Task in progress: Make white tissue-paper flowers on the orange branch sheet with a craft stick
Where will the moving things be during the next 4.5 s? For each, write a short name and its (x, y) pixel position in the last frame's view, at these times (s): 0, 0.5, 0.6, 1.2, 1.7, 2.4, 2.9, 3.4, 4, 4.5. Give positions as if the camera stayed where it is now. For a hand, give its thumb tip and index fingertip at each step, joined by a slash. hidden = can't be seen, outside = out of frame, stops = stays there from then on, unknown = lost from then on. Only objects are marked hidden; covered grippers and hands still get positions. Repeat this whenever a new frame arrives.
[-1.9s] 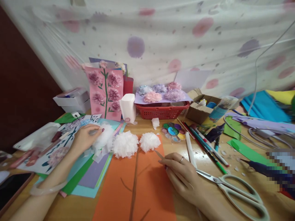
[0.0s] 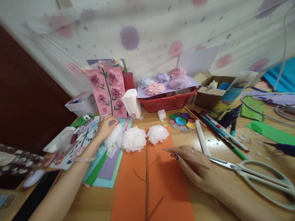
wooden pencil-like craft stick: (185, 158) (189, 149) (187, 152) (181, 154) (180, 153) (181, 151) (181, 151) (180, 152) (180, 144) (177, 144)
small white tissue piece: (114, 122) (144, 149) (152, 158) (158, 163) (158, 162) (158, 159) (159, 160) (159, 162) (152, 158) (153, 152)
left hand: (112, 122)/(111, 123) (139, 141)/(137, 141) (148, 148)/(147, 148) (157, 158)/(154, 153) (157, 158)/(158, 155) (156, 160)/(152, 146) (155, 161)/(154, 145) (157, 162)/(157, 148) (150, 155)/(149, 145) (150, 151)/(146, 138)
right hand: (175, 157)/(163, 151) (178, 149)/(170, 152) (177, 149)/(171, 156) (171, 154)/(167, 162) (171, 152)/(169, 160) (173, 148)/(172, 154) (172, 149)/(171, 157) (170, 151)/(168, 161) (170, 143)/(163, 147) (168, 144)/(160, 145)

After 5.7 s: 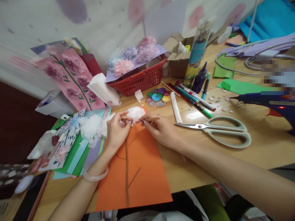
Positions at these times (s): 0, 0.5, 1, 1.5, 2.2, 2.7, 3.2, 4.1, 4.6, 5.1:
wooden pencil-like craft stick: (147, 120) (146, 121) (146, 120) (145, 119) (145, 120) (139, 118) (153, 103) (153, 110) stops
left hand: (125, 122)/(124, 114) (124, 128)/(126, 124) (125, 135)/(129, 131) (125, 122)/(127, 124) (125, 145)/(130, 141) (124, 148)/(131, 142) (125, 151)/(133, 143) (80, 130)/(80, 130) (73, 128)/(77, 123) (69, 130)/(68, 119)
right hand: (139, 122)/(133, 126) (138, 123)/(131, 124) (138, 122)/(134, 125) (139, 122)/(132, 125) (138, 123)/(132, 124) (131, 121)/(128, 124) (145, 107)/(145, 113) (144, 111)/(145, 118) stops

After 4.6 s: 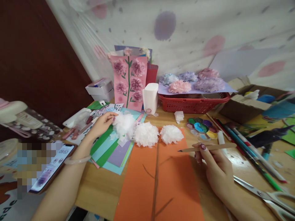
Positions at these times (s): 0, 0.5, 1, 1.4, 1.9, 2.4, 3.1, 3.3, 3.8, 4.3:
wooden pencil-like craft stick: (206, 148) (206, 148) (206, 148) (207, 148) (208, 149) (208, 149) (207, 149) (207, 149) (206, 150) (199, 154)
small white tissue piece: hidden hidden hidden hidden hidden hidden hidden (117, 124) (117, 116) (174, 151)
left hand: (110, 120)/(112, 116) (105, 120)/(108, 110) (110, 120)/(109, 120) (109, 117)/(108, 118) (110, 118)/(110, 119) (104, 115)/(104, 110) (113, 117)/(112, 122) (114, 125)/(113, 121) (114, 114)/(113, 115) (168, 146)/(166, 140)
right hand: (197, 145)/(189, 149) (195, 145)/(189, 150) (196, 145)/(190, 151) (196, 145)/(190, 150) (196, 146)/(190, 150) (197, 145)/(190, 151) (196, 147)/(191, 156) (197, 146)/(190, 153) (193, 146)/(187, 155) (191, 148)/(184, 153)

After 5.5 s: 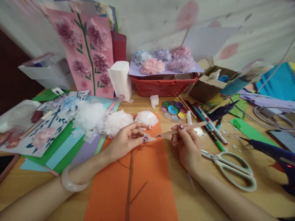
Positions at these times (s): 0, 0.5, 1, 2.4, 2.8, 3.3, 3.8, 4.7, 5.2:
wooden pencil-like craft stick: (182, 130) (173, 133) (173, 133) (172, 124) (166, 125) (166, 126) (162, 129) (168, 124) (170, 125)
small white tissue piece: (149, 138) (149, 142) (148, 141) (146, 123) (147, 124) hidden hidden hidden hidden
left hand: (142, 140)/(143, 129) (145, 142)/(146, 131) (146, 143)/(145, 131) (139, 120)/(142, 113) (140, 120)/(143, 114) (141, 143)/(138, 117) (139, 145)/(135, 122) (139, 145)/(135, 123) (140, 144)/(135, 125)
right hand: (173, 126)/(168, 132) (166, 130)/(161, 136) (167, 128)/(161, 135) (163, 122)/(157, 128) (159, 123)/(153, 129) (159, 125)/(151, 126) (155, 128)/(147, 125) (159, 123)/(153, 129) (167, 121)/(160, 127)

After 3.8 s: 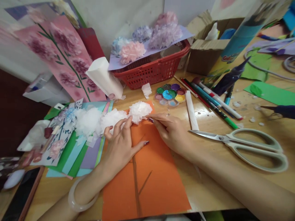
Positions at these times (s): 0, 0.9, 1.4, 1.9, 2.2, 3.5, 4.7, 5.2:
wooden pencil-like craft stick: (156, 118) (163, 112) (164, 112) (171, 108) (175, 105) hidden (154, 132) (154, 130)
small white tissue piece: hidden hidden hidden hidden hidden (106, 124) (139, 143) (141, 145)
left hand: (139, 139)/(127, 117) (139, 139)/(128, 118) (139, 139)/(130, 120) (64, 125)/(74, 121) (67, 118)/(71, 114) (98, 126)/(101, 121) (133, 144)/(138, 133) (135, 148)/(139, 134)
right hand: (148, 119)/(139, 118) (151, 113)/(149, 120) (158, 109)/(155, 116) unknown

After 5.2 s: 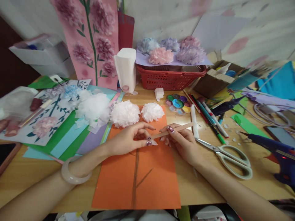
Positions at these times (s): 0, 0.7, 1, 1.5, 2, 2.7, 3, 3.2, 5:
wooden pencil-like craft stick: (171, 131) (172, 131) (172, 131) (180, 126) (171, 119) (178, 118) (177, 118) (175, 118) hidden
small white tissue piece: (152, 142) (150, 141) (150, 140) (145, 135) (149, 123) (153, 118) (153, 118) (154, 118) hidden
left hand: (147, 144)/(150, 132) (145, 140)/(151, 133) (145, 138)/(152, 134) (144, 134)/(144, 128) (146, 121)/(146, 116) (148, 115)/(150, 110) (148, 116)/(151, 110) (147, 116)/(152, 110) (72, 94)/(74, 91)
right hand: (164, 128)/(159, 138) (167, 126)/(162, 133) (165, 127)/(161, 134) (174, 119)/(164, 129) (168, 112)/(159, 119) (172, 111)/(166, 122) (170, 113)/(163, 121) (169, 113)/(161, 120) unknown

